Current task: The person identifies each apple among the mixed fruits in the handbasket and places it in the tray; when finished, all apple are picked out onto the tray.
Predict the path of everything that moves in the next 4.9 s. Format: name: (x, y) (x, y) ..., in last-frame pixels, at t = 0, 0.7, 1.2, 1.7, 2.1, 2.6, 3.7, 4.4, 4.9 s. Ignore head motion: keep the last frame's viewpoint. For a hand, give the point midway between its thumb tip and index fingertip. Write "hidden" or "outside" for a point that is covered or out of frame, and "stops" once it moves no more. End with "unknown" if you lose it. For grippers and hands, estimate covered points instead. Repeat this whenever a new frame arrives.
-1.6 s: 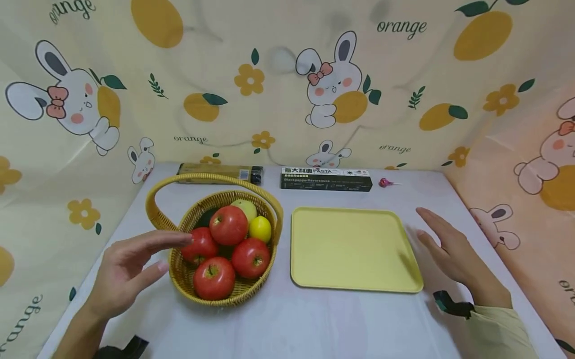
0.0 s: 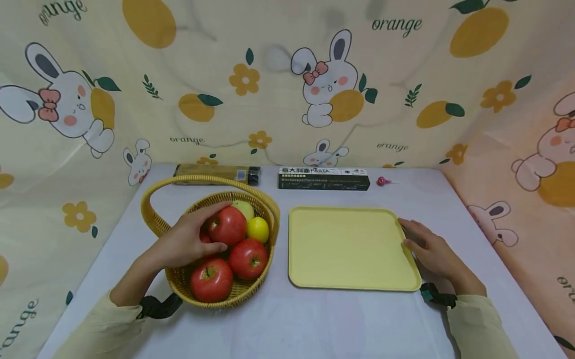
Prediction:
red apple: (227, 225) (253, 246) (344, 247) (401, 225) (408, 211) (393, 221) (383, 224) stops
left hand: (235, 225) (260, 242) (352, 245) (410, 224) (414, 208) (402, 218) (387, 222) (409, 216) (394, 249)

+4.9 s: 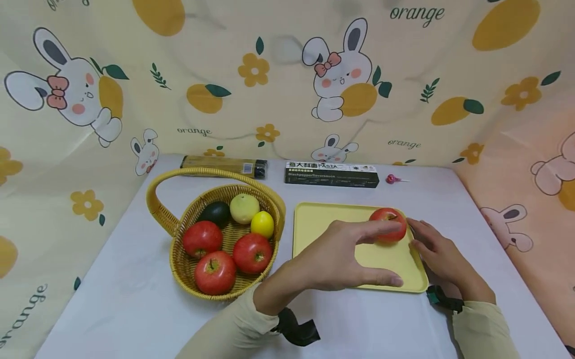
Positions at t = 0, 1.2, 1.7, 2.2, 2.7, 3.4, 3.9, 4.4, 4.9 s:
red apple: (252, 253) (253, 254) (254, 254) (251, 250) (269, 255) (340, 235) (355, 220) (352, 220) (350, 218)
left hand: (405, 252) (261, 249) (263, 252) (262, 248) (277, 251) (348, 231) (364, 216) (359, 215) (354, 213)

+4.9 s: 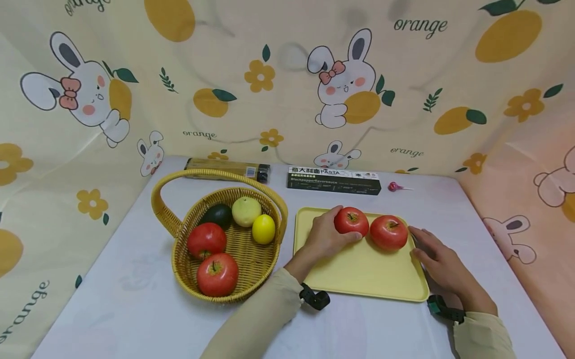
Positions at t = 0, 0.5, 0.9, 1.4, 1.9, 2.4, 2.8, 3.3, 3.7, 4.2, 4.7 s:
red apple: (217, 275) (217, 275) (217, 275) (217, 275) (217, 275) (239, 272) (250, 262) (249, 254) (261, 250) (343, 257) (384, 266)
left hand: (356, 219) (358, 226) (352, 267) (263, 271) (209, 269) (245, 267) (260, 260) (260, 251) (268, 246) (347, 254) (390, 261)

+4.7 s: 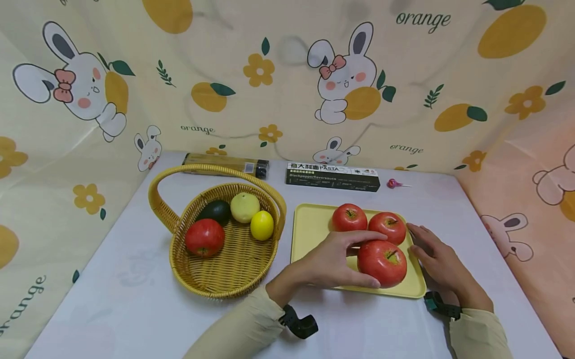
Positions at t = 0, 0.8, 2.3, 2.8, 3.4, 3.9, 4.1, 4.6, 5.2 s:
red apple: (205, 238) (205, 238) (205, 238) (205, 238) (212, 241) (229, 245) (234, 246) (236, 243) (246, 256)
left hand: (388, 259) (385, 260) (260, 262) (210, 240) (223, 241) (239, 241) (244, 243) (245, 242) (251, 251)

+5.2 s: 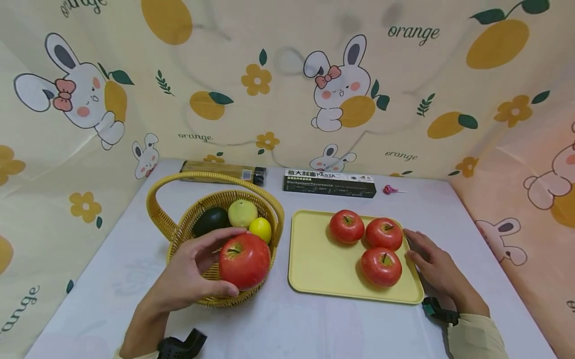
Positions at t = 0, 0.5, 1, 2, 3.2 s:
red apple: (244, 261) (300, 276) (341, 269) (341, 263) (338, 261)
left hand: (250, 256) (307, 270) (347, 265) (350, 259) (162, 166)

